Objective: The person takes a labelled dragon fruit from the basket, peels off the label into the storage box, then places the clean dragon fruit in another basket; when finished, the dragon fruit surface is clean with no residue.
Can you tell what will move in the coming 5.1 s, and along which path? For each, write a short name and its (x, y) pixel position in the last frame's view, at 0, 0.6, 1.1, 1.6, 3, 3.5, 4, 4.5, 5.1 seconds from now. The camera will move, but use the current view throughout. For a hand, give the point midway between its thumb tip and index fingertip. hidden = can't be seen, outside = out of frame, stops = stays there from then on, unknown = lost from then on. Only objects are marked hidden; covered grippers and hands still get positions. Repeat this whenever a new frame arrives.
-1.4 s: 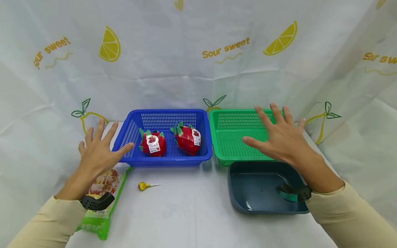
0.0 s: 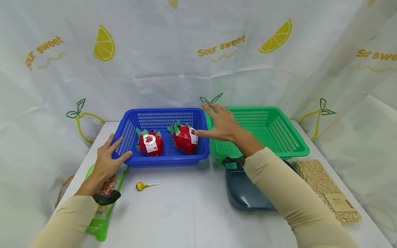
red dragon fruit: (185, 139) (185, 139) (185, 139) (185, 141) (182, 141) (182, 136) (184, 128) (189, 136) (188, 177)
white fruit label sticker: (194, 136) (194, 136) (194, 136) (194, 141) hidden (185, 125) (188, 119) (200, 127) (200, 171)
right hand: (203, 118) (192, 121) (187, 124) (182, 130) (183, 134) (182, 128) (186, 121) (193, 129) (194, 173)

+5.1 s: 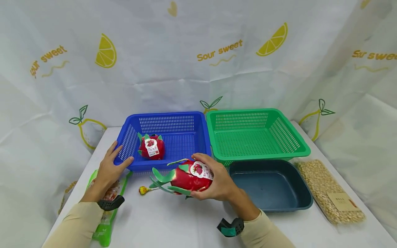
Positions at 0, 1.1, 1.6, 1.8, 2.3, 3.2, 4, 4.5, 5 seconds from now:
red dragon fruit: (190, 178) (189, 195) (189, 194) (190, 194) stops
white fruit label sticker: (202, 170) (198, 189) (198, 188) (197, 188) (196, 184) (197, 187) (206, 170) (246, 175) (243, 192)
left hand: (129, 151) (163, 176) (189, 189) (193, 191) (196, 192) stops
right hand: (196, 174) (194, 193) (198, 191) (198, 191) (199, 176) (194, 185) (210, 166) (248, 171) (247, 188)

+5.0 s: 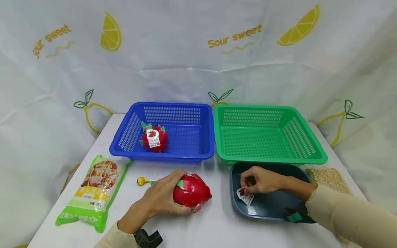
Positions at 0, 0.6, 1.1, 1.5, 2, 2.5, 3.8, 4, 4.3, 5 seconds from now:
red dragon fruit: (190, 192) (191, 191) (191, 191) (191, 191) (192, 192) (196, 189) (279, 145) (283, 147) (289, 148) (284, 147)
left hand: (194, 192) (194, 192) (194, 192) (194, 192) (194, 193) (198, 188) (284, 143) (288, 145) (293, 146) (294, 141)
right hand: (249, 192) (249, 189) (254, 188) (286, 163) (324, 151) (319, 156) stops

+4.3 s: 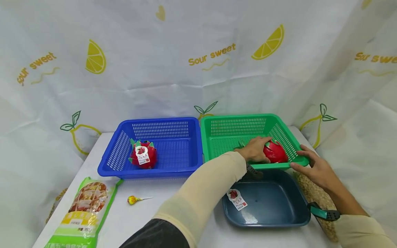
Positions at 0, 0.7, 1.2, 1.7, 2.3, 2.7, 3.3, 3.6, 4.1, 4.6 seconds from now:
left hand: (277, 150) (276, 145) (238, 135) (177, 137) (128, 144) (118, 151) (117, 158) stops

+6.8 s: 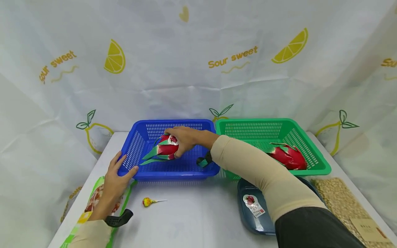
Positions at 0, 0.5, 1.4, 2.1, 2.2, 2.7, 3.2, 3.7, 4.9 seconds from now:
red dragon fruit: (167, 147) (186, 150) (197, 214) (199, 214) (199, 214) (201, 213) stops
white fruit label sticker: (173, 140) (199, 143) (209, 212) (211, 210) (211, 211) (208, 210) (206, 211) (213, 214) (274, 205)
right hand: (173, 145) (193, 147) (204, 213) (205, 213) (206, 213) (205, 203) (203, 208) (213, 212) (283, 205)

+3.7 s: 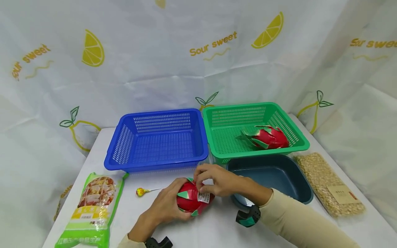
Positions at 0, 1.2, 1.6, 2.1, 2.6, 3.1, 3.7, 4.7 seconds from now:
red dragon fruit: (193, 197) (194, 198) (194, 198) (194, 198) (194, 198) (194, 197) (218, 149) (244, 143)
white fruit label sticker: (203, 196) (260, 183) stops
left hand: (197, 199) (196, 199) (196, 199) (196, 200) (196, 200) (197, 198) (220, 150) (248, 143)
right hand: (204, 194) (268, 183) (263, 184) (266, 177) (292, 146) (306, 133) (302, 139) (303, 141)

